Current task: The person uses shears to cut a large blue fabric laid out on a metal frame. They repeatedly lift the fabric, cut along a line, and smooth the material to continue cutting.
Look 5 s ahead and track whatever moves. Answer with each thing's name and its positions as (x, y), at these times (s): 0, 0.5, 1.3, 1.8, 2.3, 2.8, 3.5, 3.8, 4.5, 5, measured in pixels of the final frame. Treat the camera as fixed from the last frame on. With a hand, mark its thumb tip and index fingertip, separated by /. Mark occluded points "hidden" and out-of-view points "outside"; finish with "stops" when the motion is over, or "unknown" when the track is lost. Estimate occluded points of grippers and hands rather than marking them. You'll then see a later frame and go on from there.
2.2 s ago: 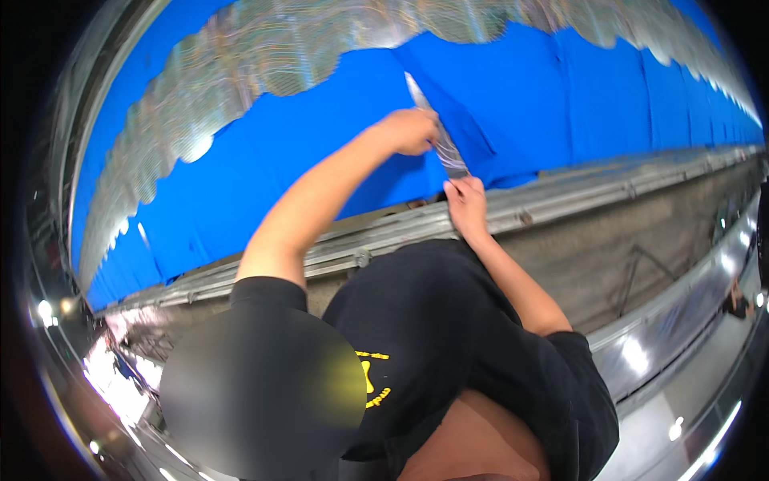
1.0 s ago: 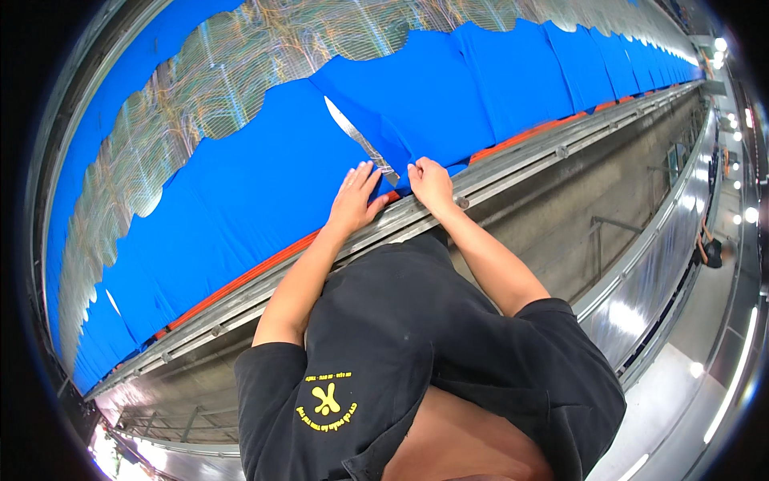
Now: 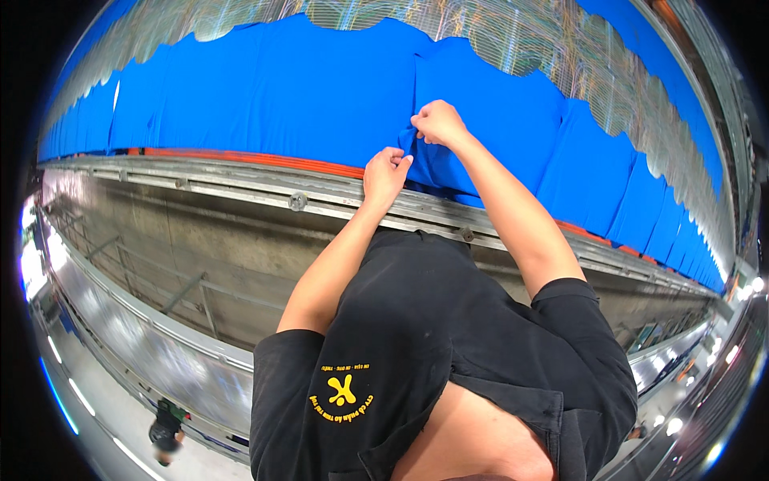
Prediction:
blue fabric panel: (330, 90) (330, 90) (330, 90) (330, 90) (330, 90) (330, 90) (330, 90) (348, 91) (334, 93) (333, 90)
left hand: (408, 156)/(400, 155) (406, 165)/(400, 164) (396, 151)/(394, 157) (375, 167)/(371, 169) (317, 243)/(317, 242) (235, 178)/(242, 178) (198, 133)/(205, 134) (204, 111)/(211, 114) (218, 97)/(223, 100) (239, 104)/(244, 104)
right hand: (414, 121)/(418, 128) (411, 114)/(414, 123) (417, 150)/(421, 116) (394, 184)/(395, 146) (410, 48)/(424, 22) (355, 164)/(363, 136) (249, 144)/(256, 147) (235, 148)/(245, 146) (240, 147)/(245, 148) (318, 134)/(319, 137)

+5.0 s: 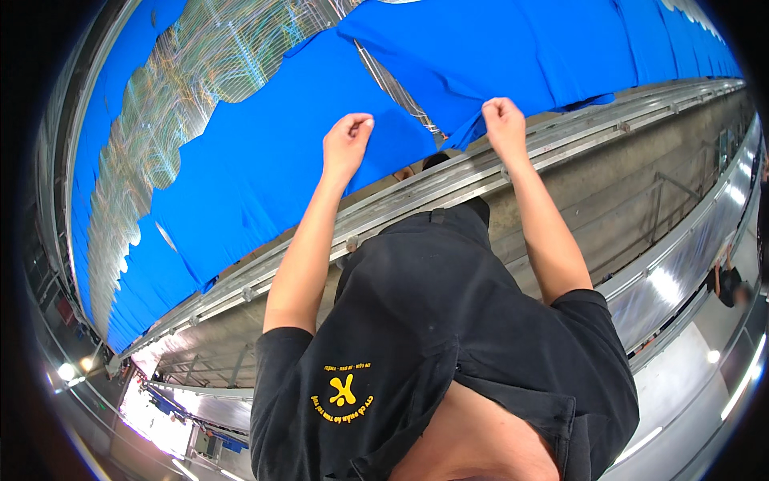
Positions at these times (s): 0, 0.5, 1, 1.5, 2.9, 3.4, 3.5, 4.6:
left hand: (370, 121)/(370, 120) (397, 109)/(400, 105) (391, 111)/(392, 108) (384, 115)/(396, 112) (394, 116)/(399, 114) (404, 135)/(382, 98) (410, 138)/(384, 102) (442, 145)/(431, 132)
right hand: (484, 104)/(482, 106) (426, 159)/(431, 158) (423, 162)/(425, 167) (412, 161)/(417, 157) (421, 149)/(424, 153) (423, 144)/(435, 152) (426, 143)/(439, 150) (448, 113)/(462, 116)

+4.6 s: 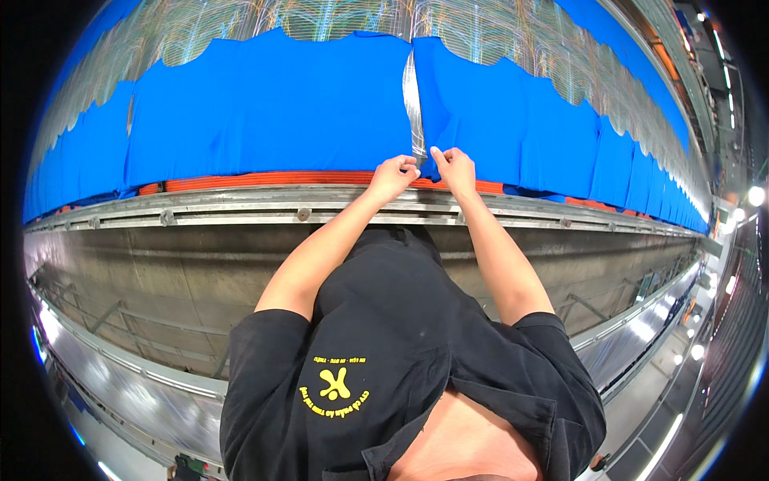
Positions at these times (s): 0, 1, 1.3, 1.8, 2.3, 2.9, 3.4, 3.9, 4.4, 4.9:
blue fabric panel: (475, 118) (516, 130) (494, 114) (467, 109) (457, 103) (457, 103) (455, 105) (463, 111) (466, 117) (469, 118)
blue fabric panel: (327, 106) (306, 106) stops
left hand: (418, 173)/(412, 161) (380, 159)/(375, 161) (359, 158)/(353, 158) (377, 175)/(371, 175) (374, 173)/(372, 175) (374, 171)/(374, 175) (371, 168)/(370, 171) (387, 167)/(384, 167) (402, 172)/(389, 170) (391, 169)/(386, 171)
right hand: (436, 150)/(444, 159) (431, 141)/(450, 120) (403, 148)/(414, 119) (403, 87)/(412, 60) (384, 92)/(389, 62) (396, 55)/(408, 31) (423, 175)/(417, 143) (387, 130)/(398, 134) (399, 126)/(404, 135) (403, 126)/(409, 137)

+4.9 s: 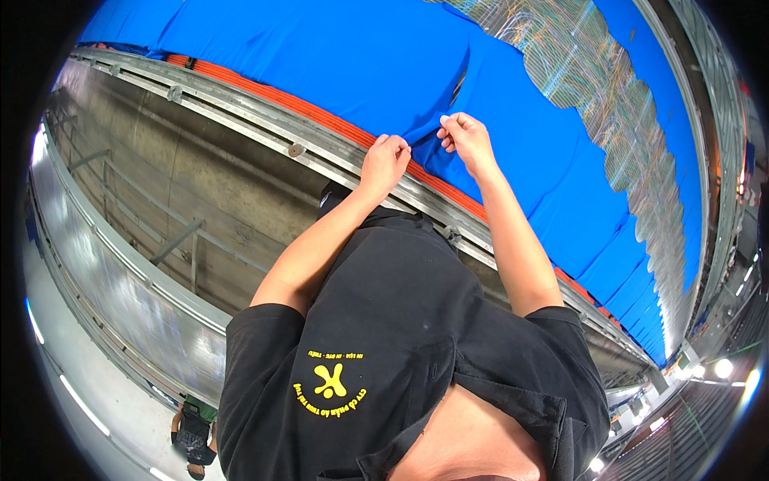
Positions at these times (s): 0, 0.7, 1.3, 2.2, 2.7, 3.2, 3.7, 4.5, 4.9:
blue fabric panel: (511, 144) (505, 135) (515, 139) (448, 86) stops
blue fabric panel: (222, 30) (222, 30) (222, 30) (222, 30) (222, 30) (222, 30) (236, 7) (244, 4) (247, 4)
left hand: (408, 151)/(402, 150) (412, 146)/(410, 151) (408, 139)/(399, 138) (212, 83)/(221, 81) (188, 48)/(195, 49) (208, 41)/(214, 44) (281, 39)/(290, 39) (277, 41)/(288, 39) (272, 44)/(281, 43)
right hand: (442, 116)/(442, 130) (455, 107)/(454, 113) (415, 149)/(424, 115) (237, 96)/(252, 87) (255, 81)/(261, 81) (307, 79)/(305, 87) (274, 81)/(279, 87) (264, 81)/(277, 87) (263, 84)/(269, 86)

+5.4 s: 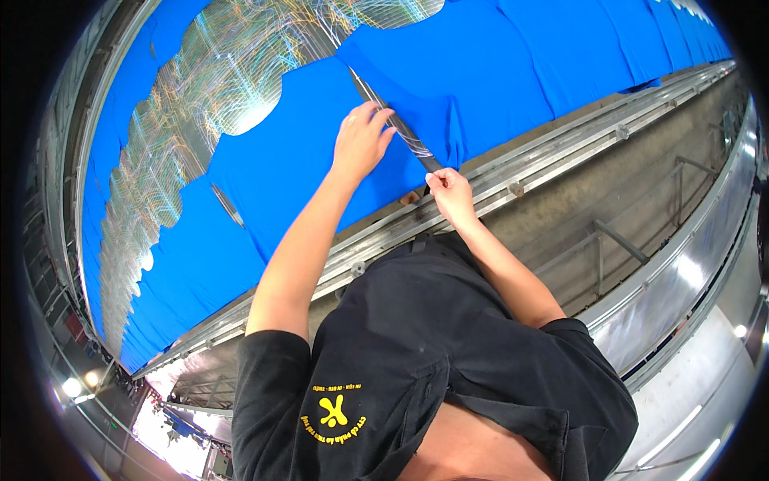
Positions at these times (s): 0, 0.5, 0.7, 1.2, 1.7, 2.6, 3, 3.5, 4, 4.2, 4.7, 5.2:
blue fabric panel: (463, 72) (456, 75) (456, 78) (445, 86) (450, 87) (441, 87) (436, 83) (434, 86) (440, 87) stops
blue fabric panel: (306, 159) (306, 164) (303, 171) (303, 171) (303, 171) (303, 171) (303, 171) (303, 171) (303, 171) (303, 171) (303, 171) (294, 176)
blue fabric panel: (196, 253) (196, 253) (196, 253) (196, 253) (196, 253) (196, 253) (196, 253) (196, 253) (196, 253) (207, 267) (204, 264) (200, 261)
left hand: (394, 135)/(389, 114) (434, 189)/(421, 152) (421, 176)/(406, 148) (404, 160)/(398, 157) (404, 167)/(380, 166) (405, 178)/(410, 179) (400, 182)/(401, 184) (395, 183)/(392, 194) (280, 256)/(285, 257) (259, 246)/(260, 251) (269, 242)/(260, 238) (270, 248)/(268, 252)
right hand: (426, 175)/(429, 180) (449, 154)/(458, 155) (451, 154)/(459, 152) (438, 161)/(442, 155) (379, 142)/(390, 141) (379, 132)/(385, 136) (416, 132)/(398, 99) (422, 193)/(398, 167) (364, 197)/(352, 168) (316, 232)/(299, 208) (287, 243)/(274, 215) (231, 192)/(220, 165)

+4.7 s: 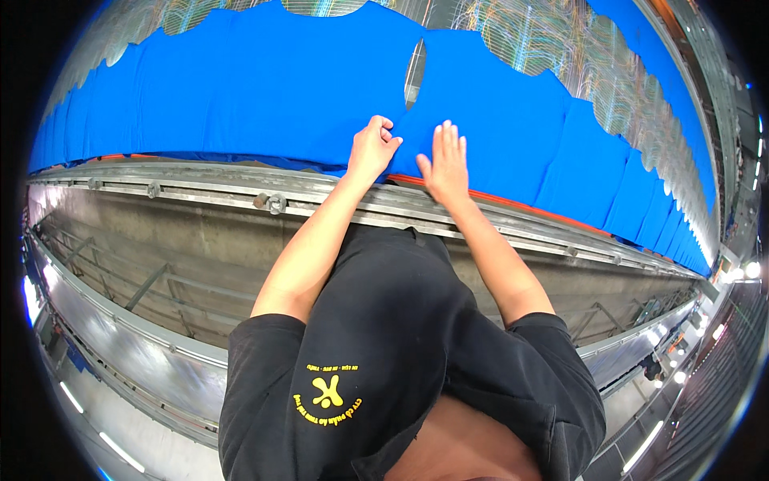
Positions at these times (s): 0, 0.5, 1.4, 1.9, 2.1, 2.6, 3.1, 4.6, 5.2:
blue fabric panel: (487, 118) (482, 122) (493, 129) stops
left hand: (401, 141)/(390, 129) (395, 147)/(383, 148) (392, 172)/(383, 169) (383, 171)/(378, 170) (380, 166)/(375, 168) (365, 145)/(363, 141) (383, 144)/(396, 116) (402, 134)/(415, 130) (393, 139)/(401, 137)
right hand: (416, 158)/(436, 127) (417, 68)/(438, 42) (447, 161)/(443, 161) (442, 158)/(445, 159) (398, 166)/(398, 172) (391, 147)/(396, 156) (399, 153)/(399, 155) (395, 163)/(401, 170) (389, 173)/(391, 175)

